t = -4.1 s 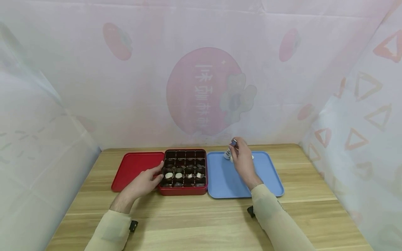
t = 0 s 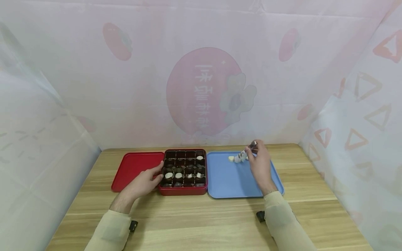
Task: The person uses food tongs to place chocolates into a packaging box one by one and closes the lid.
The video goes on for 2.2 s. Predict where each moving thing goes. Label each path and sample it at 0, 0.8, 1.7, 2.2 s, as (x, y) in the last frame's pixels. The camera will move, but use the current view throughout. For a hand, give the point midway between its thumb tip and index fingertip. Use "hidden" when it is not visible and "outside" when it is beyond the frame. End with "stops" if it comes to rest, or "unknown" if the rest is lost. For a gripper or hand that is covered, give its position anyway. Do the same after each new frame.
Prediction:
small white food tongs: (246, 151) (243, 152) (228, 148) hidden
round white chocolate: (237, 160) (235, 161) (220, 154) hidden
right hand: (242, 147) (238, 148) (223, 144) unknown

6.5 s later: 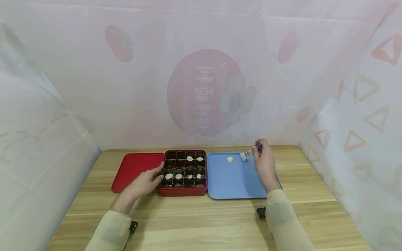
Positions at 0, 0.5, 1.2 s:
small white food tongs: (251, 151) (235, 150) hidden
oval white chocolate: (244, 156) (227, 155) hidden
right hand: (248, 145) (231, 144) unknown

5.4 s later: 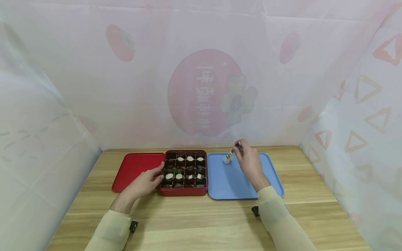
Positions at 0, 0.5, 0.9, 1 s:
small white food tongs: (233, 151) (230, 149) (219, 146) hidden
heart-shaped white chocolate: (227, 160) (224, 158) (211, 153) hidden
right hand: (229, 146) (226, 145) (216, 141) unknown

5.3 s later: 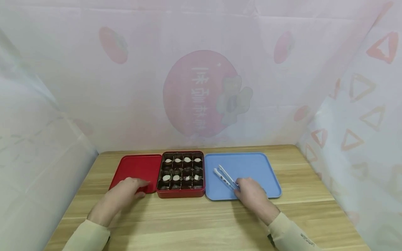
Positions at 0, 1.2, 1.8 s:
red square box lid: (136, 172) (135, 148) hidden
left hand: (144, 188) (121, 159) unknown
right hand: (230, 191) (221, 169) unknown

